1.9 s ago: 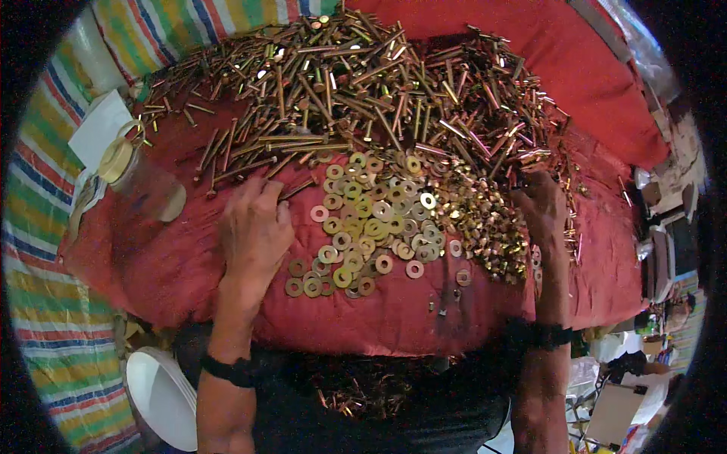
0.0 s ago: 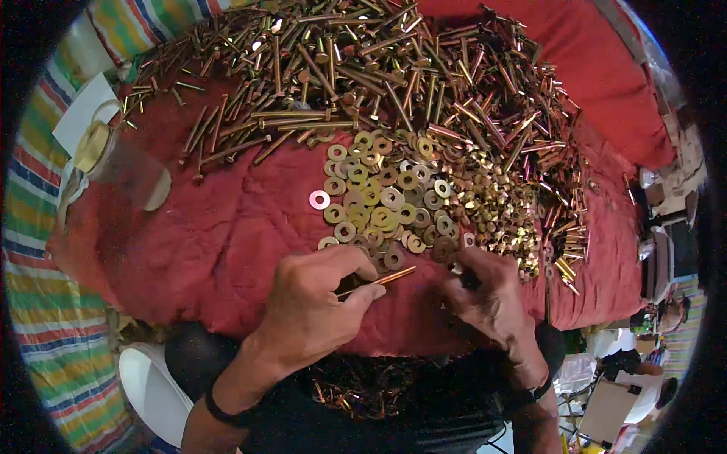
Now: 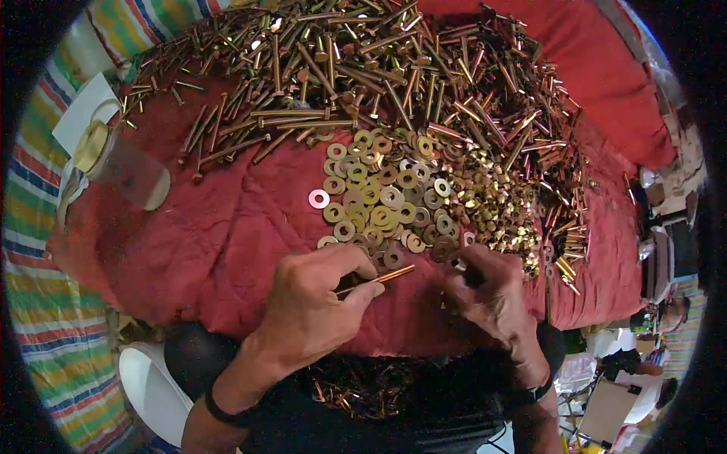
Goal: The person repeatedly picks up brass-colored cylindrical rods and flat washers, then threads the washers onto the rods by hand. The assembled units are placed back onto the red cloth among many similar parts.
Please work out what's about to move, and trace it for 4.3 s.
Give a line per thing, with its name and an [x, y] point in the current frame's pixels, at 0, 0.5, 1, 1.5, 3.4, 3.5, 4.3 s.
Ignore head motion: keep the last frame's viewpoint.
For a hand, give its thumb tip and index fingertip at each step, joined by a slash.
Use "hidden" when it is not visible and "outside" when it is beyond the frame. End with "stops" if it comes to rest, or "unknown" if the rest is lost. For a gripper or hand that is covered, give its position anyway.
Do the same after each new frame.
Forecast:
long brass hex bolt: [373, 281] [374, 280] [389, 286] [408, 294] [402, 301] [400, 302] [391, 291]
flat brass washer: hidden hidden [450, 265] [423, 287] hidden hidden hidden
brass tube sleeve: hidden hidden [475, 258] [501, 269] hidden hidden hidden
left hand: [375, 285]/[366, 278] [374, 282]/[364, 276] [392, 289]/[380, 283] [404, 298]/[404, 292] [412, 303]/[415, 299] [413, 304]/[414, 300] [407, 295]/[406, 293]
right hand: [447, 275]/[451, 264] [451, 261]/[457, 244] [457, 264]/[456, 254] [464, 261]/[462, 253] [482, 253]/[492, 246] [479, 254]/[490, 247] [483, 256]/[460, 243]

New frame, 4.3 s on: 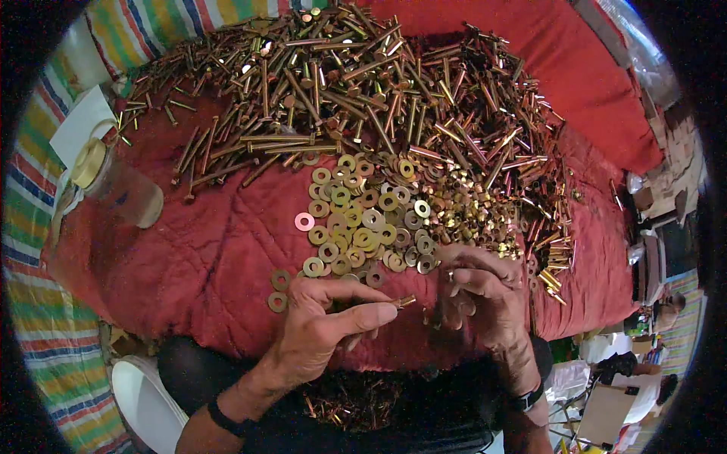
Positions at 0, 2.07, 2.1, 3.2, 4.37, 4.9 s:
long brass hex bolt: [373, 309] [399, 321] [400, 321] [388, 320] [383, 321] hidden
small brass nut: [450, 276] [428, 312] [428, 312] [431, 312] [417, 320] hidden
left hand: [388, 311]/[388, 310] [391, 331]/[402, 313] [392, 331]/[403, 313] [399, 324]/[399, 317] [402, 333]/[404, 327] [234, 208]/[226, 178]
right hand: [462, 273]/[440, 261] [431, 301]/[428, 303] [431, 301]/[429, 304] [447, 306]/[445, 304] [421, 327]/[429, 312] [518, 191]/[510, 172]

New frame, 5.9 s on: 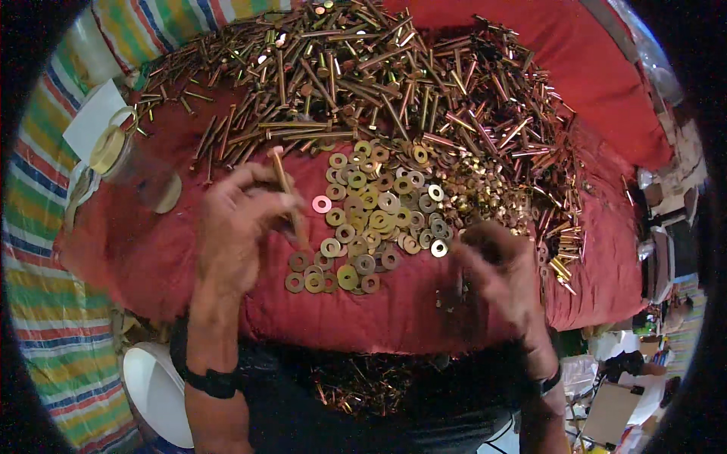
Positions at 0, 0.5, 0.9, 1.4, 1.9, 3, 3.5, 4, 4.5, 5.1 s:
long brass hex bolt: [287, 195] [361, 273] [390, 276] [407, 281] [407, 286] [409, 292] [394, 287] [397, 309] [412, 305] [407, 302]
flat brass washer: [438, 249] [446, 250] [441, 266] [436, 275] [438, 291] hidden hidden hidden hidden hidden
brass tube sleeve: hidden hidden [478, 264] [470, 289] [459, 287] hidden hidden hidden hidden hidden
left hand: [290, 196]/[287, 190] [377, 276]/[367, 267] [391, 283]/[382, 278] [400, 291]/[397, 290] [399, 294]/[388, 290] [419, 294]/[423, 297] [407, 288]/[409, 293] [408, 300]/[409, 314] [420, 314]/[414, 305] [418, 315]/[418, 307]
right hand: [468, 247]/[473, 237] [454, 254]/[455, 240] [453, 268]/[465, 250] [444, 299]/[450, 269] [458, 299]/[450, 267] [481, 255]/[482, 240] [462, 264]/[462, 248] [446, 317]/[447, 292] [450, 290]/[451, 292] [443, 308]/[454, 291]

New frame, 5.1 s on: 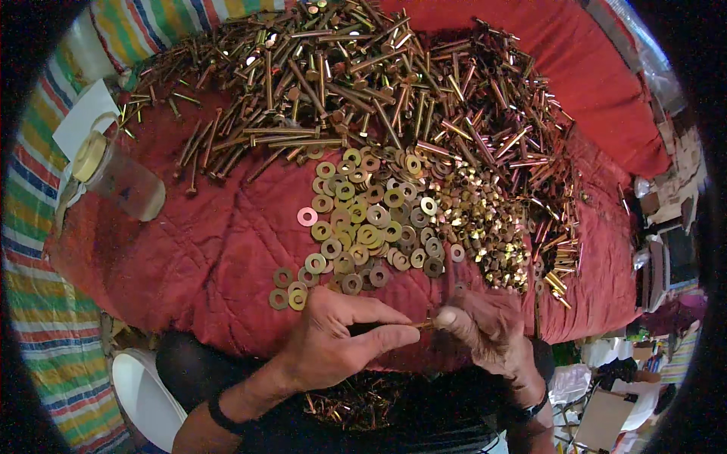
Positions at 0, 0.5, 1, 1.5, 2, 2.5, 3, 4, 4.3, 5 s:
long brass hex bolt: hidden hidden hidden hidden hidden hidden [240, 171] [398, 290] [397, 290] [394, 318]
brass tube sleeve: hidden hidden hidden hidden hidden hidden hidden [480, 291] [475, 302] [445, 308]
left hand: [406, 336]/[407, 327] [405, 335]/[406, 328] [406, 337]/[407, 337] [408, 333]/[406, 335] [378, 334]/[379, 326] [232, 187]/[225, 150] [244, 178]/[235, 160] [384, 305]/[389, 290] [379, 307]/[393, 297] [379, 319]/[379, 311]
right hand: [434, 327]/[445, 310] [434, 337]/[440, 310] [432, 339]/[441, 311] [425, 343]/[437, 317] [521, 238]/[528, 226] [532, 206]/[536, 180] [498, 245]/[497, 227] [448, 287]/[450, 272] [442, 295]/[444, 279] [444, 326]/[439, 295]

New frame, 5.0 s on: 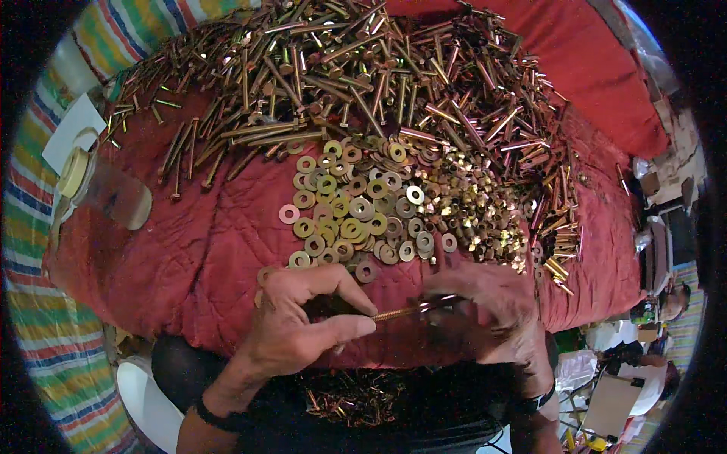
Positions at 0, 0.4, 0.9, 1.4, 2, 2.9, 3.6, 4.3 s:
long brass hex bolt: [382, 316] [357, 336] [379, 312] [371, 303] [376, 315] [378, 322] [380, 317] [391, 327]
small brass nut: hidden hidden hidden hidden [429, 303] [426, 313] [425, 307] [434, 320]
left hand: [365, 317]/[367, 309] [365, 278]/[404, 306] [388, 312]/[398, 304] [388, 310]/[390, 298] [371, 306]/[382, 318] [393, 329]/[390, 318] [389, 324]/[390, 313] [395, 332]/[398, 329]
right hand: [437, 322]/[428, 289] [401, 365]/[378, 332] [438, 251]/[430, 227] [445, 249]/[442, 228] [428, 319]/[423, 293] [423, 319]/[430, 299] [422, 326]/[431, 297] [430, 326]/[442, 283]

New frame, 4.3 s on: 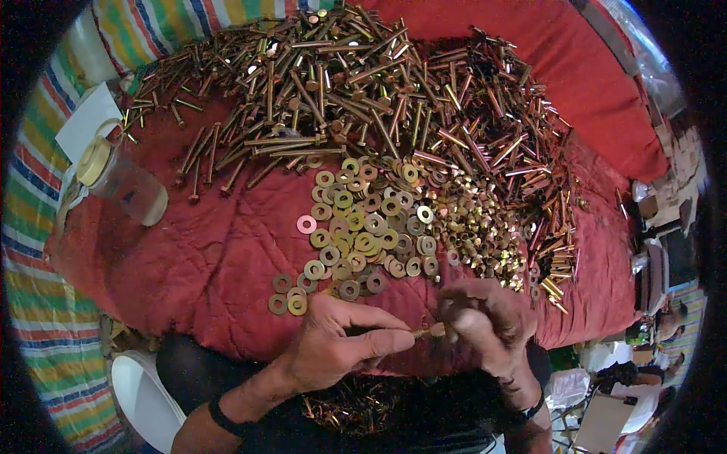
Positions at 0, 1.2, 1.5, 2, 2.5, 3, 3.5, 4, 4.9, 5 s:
long brass hex bolt: [398, 334] [367, 404] hidden hidden hidden hidden hidden hidden hidden hidden
long brass hex bolt: hidden hidden hidden hidden hidden [282, 217] [385, 290] [365, 253] [386, 307] [378, 292]
flat brass washer: hidden hidden hidden hidden hidden [431, 269] [425, 269] [401, 290] [414, 289] [416, 289]
brass tube sleeve: hidden hidden hidden hidden hidden hidden [469, 286] [451, 304] [446, 317] [470, 288]
left hand: [401, 339]/[404, 337] [378, 353]/[383, 340] [238, 194]/[228, 167] [240, 187]/[233, 165] [245, 204]/[230, 179] [262, 218]/[281, 215] [379, 302]/[381, 291] [383, 268]/[381, 242] [393, 301]/[392, 293] [390, 300]/[384, 289]
right hand: [434, 334]/[446, 295] [502, 247]/[507, 239] [525, 189]/[525, 164] [530, 188]/[528, 179] [439, 277]/[443, 264] [439, 273]/[443, 266] [439, 277]/[438, 274] [414, 296]/[416, 293] [433, 302]/[434, 286] [463, 291]/[449, 276]

